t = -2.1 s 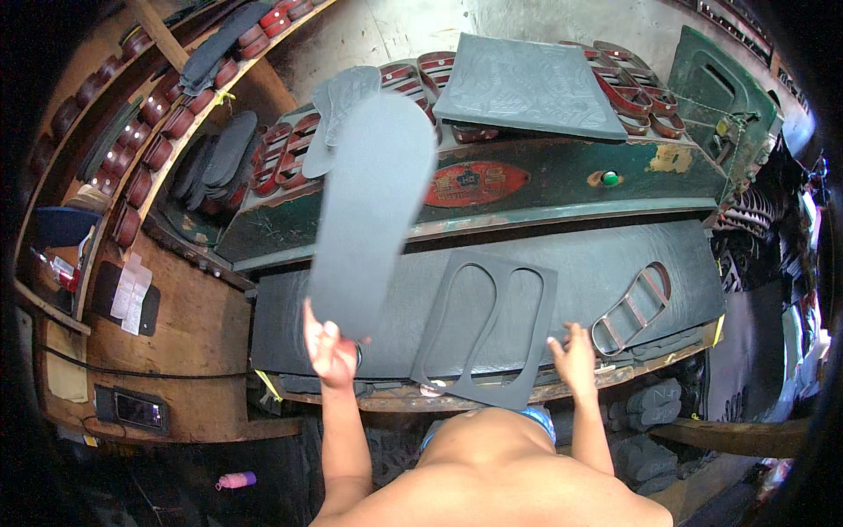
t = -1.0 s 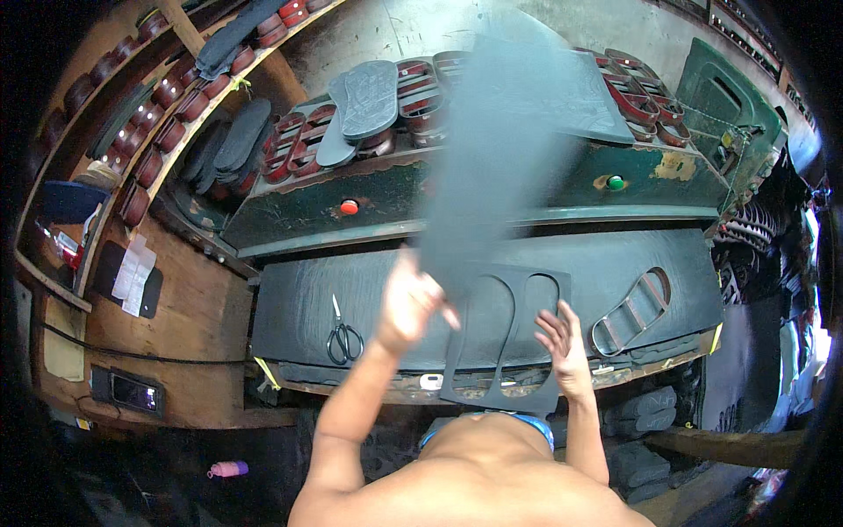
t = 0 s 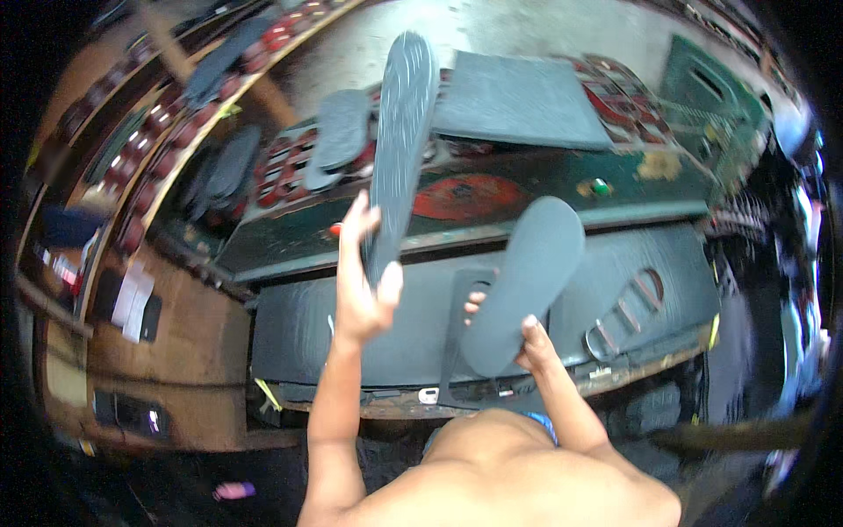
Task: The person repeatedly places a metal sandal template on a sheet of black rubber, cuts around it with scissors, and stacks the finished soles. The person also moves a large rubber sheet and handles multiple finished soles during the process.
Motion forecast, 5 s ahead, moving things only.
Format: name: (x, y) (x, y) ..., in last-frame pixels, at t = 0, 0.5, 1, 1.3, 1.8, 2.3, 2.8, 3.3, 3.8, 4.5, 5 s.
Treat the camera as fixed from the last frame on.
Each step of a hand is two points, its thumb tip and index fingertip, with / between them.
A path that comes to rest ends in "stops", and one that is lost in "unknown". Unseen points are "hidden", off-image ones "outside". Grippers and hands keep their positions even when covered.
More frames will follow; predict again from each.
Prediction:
dark gray rubber sole: (524, 283) (547, 247) (337, 124) (320, 136) (320, 136) (320, 136) (320, 136) (320, 136) (326, 159) (497, 272) (483, 316)
dark gray patterned rubber sole: (400, 152) (498, 265) (329, 117) (284, 146) (284, 146) (284, 146) (380, 368) (385, 379) (266, 408) (406, 342) (465, 311)
stack of dark gray rubber soles: (339, 136) (339, 136) (339, 136) (339, 136) (339, 136) (339, 136) (339, 136) (339, 136) (335, 177) (500, 261) (491, 323)
rubber offcut with two sole-shaped holes: (477, 340) (477, 340) (499, 338) (470, 352) (312, 478) (313, 491) (332, 467) stops
left hand: (396, 267)/(374, 215) (476, 358)/(457, 315) (368, 141)/(330, 129) (367, 241)/(346, 208) (299, 495)/(295, 494) (339, 516)/(339, 518) (381, 387)/(363, 363) (417, 381)/(407, 357) (337, 431)/(334, 418) (469, 383)/(464, 349) (457, 358)/(453, 320)
right hand: (531, 324)/(495, 279) (500, 335)/(468, 281) (497, 421)/(507, 381) (521, 401)/(525, 362) (394, 357)/(392, 336) (415, 351)/(416, 338) (487, 351)/(500, 335) (398, 122)/(377, 162) (376, 167)/(372, 167) (493, 390)/(482, 366) (525, 330)/(532, 269)

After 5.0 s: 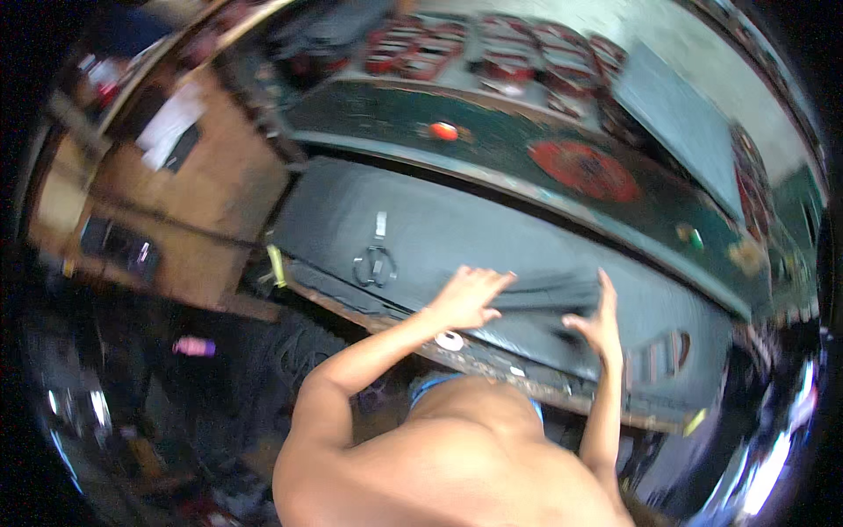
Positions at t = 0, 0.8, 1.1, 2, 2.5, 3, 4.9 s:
dark gray rubber sole: (543, 291) (530, 293) (525, 291) (562, 85) (521, 44) (533, 39) (533, 39)
dark gray patterned rubber sole: (540, 281) (545, 276) (541, 279) (543, 60) (508, 27) stops
stack of dark gray rubber soles: (544, 300) (528, 302) (523, 301) (570, 99) (525, 57) stops
left hand: (494, 317)/(510, 278) (478, 318)/(468, 281) (472, 314)/(462, 273) (453, 83)/(466, 83) (481, 38)/(481, 48) (482, 372)/(616, 281) (549, 288)/(622, 248)
right hand: (566, 323)/(602, 272) (561, 308)/(580, 273) (557, 314)/(580, 268) (684, 327)/(722, 310) unknown

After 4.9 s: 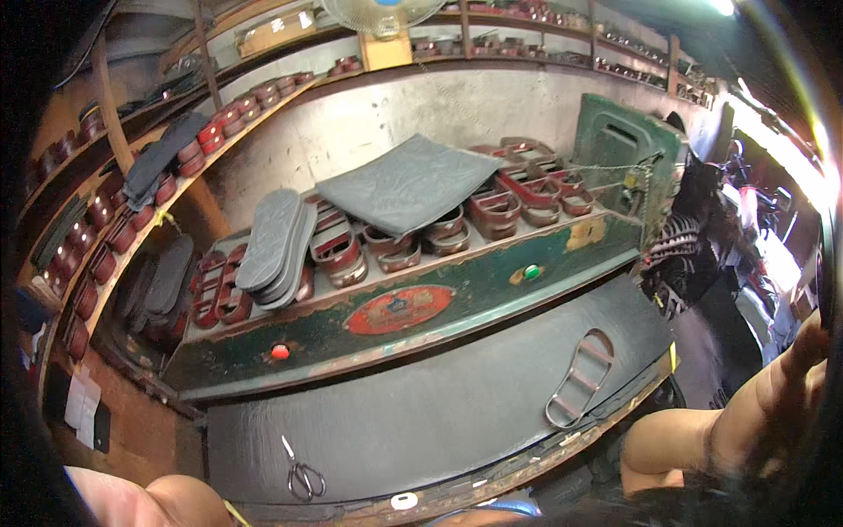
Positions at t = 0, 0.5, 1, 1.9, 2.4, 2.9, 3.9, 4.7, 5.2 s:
metal sole-shaped cutting die: (580, 378) (580, 378) (580, 378) (577, 379) (577, 378) (579, 379) (578, 380) (459, 409) (450, 403)
rectangular patterned rubber sheet: (411, 182) (411, 182) (415, 181) (341, 178) (415, 434) (420, 439) (416, 445) (428, 420) (426, 417)
left hand: (308, 493)/(320, 457) (332, 504)/(349, 470) (341, 172)/(315, 168) (200, 194)/(187, 189) (404, 358)/(400, 325) (380, 495)/(371, 492) (356, 462)/(344, 454) (384, 464)/(368, 458) (405, 461)/(385, 440)

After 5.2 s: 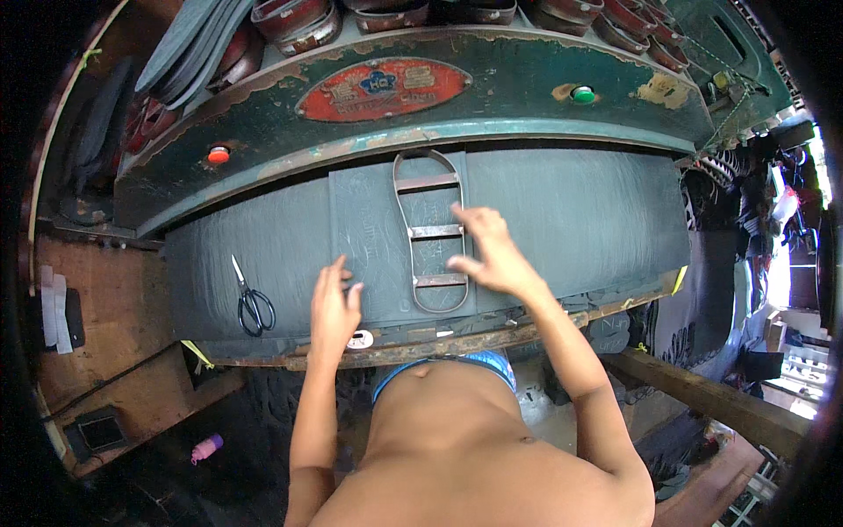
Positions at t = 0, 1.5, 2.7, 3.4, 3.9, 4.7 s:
metal sole-shaped cutting die: (431, 231) (430, 233) (429, 236) (432, 253) stops
left hand: (365, 292)/(345, 261) (406, 306)/(408, 260) (402, 298)/(404, 255) (183, 238)/(149, 244) (194, 235)/(166, 232) (169, 284)/(143, 288)
right hand: (455, 274)/(454, 211) (472, 294)/(460, 224) (475, 285)/(464, 222) (589, 150)/(636, 121) (580, 169)/(625, 139) unknown

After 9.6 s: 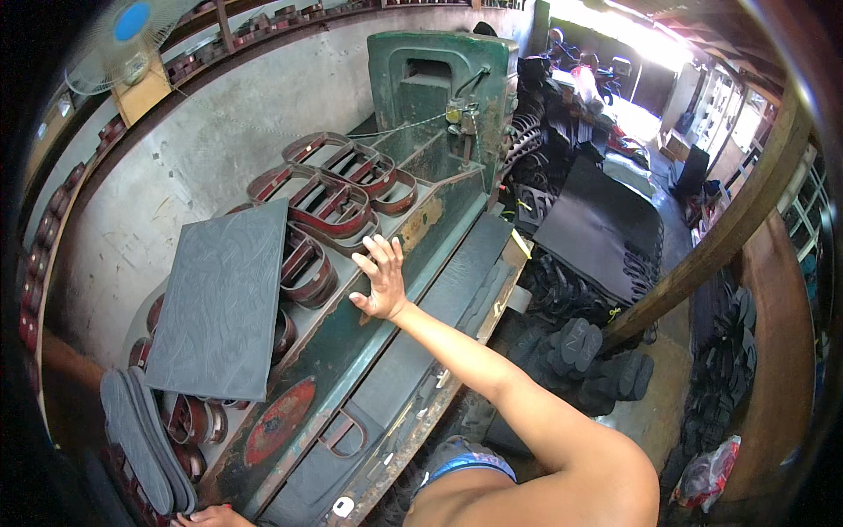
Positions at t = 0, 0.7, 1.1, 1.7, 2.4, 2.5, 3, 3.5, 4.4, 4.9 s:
metal sole-shaped cutting die: (342, 433) (342, 433) (342, 433) (342, 433) (342, 433) (342, 433) (351, 431) (391, 416) (447, 342) (445, 341)
rectangular patterned rubber sheet: (327, 461) (327, 461) (327, 461) (327, 461) (327, 461) (327, 461) (336, 452) (355, 451) (360, 445) (360, 445)
dark gray rubber sole: hidden hidden hidden hidden hidden hidden hidden (381, 419) (164, 468) (119, 389)
left hand: (192, 518)/(179, 512) outside (332, 524)/(326, 520) (321, 513)/(316, 510) (338, 516)/(332, 516) (345, 518)/(341, 519) (351, 477)/(363, 477) (360, 474)/(370, 472) outside (132, 475)/(120, 458)

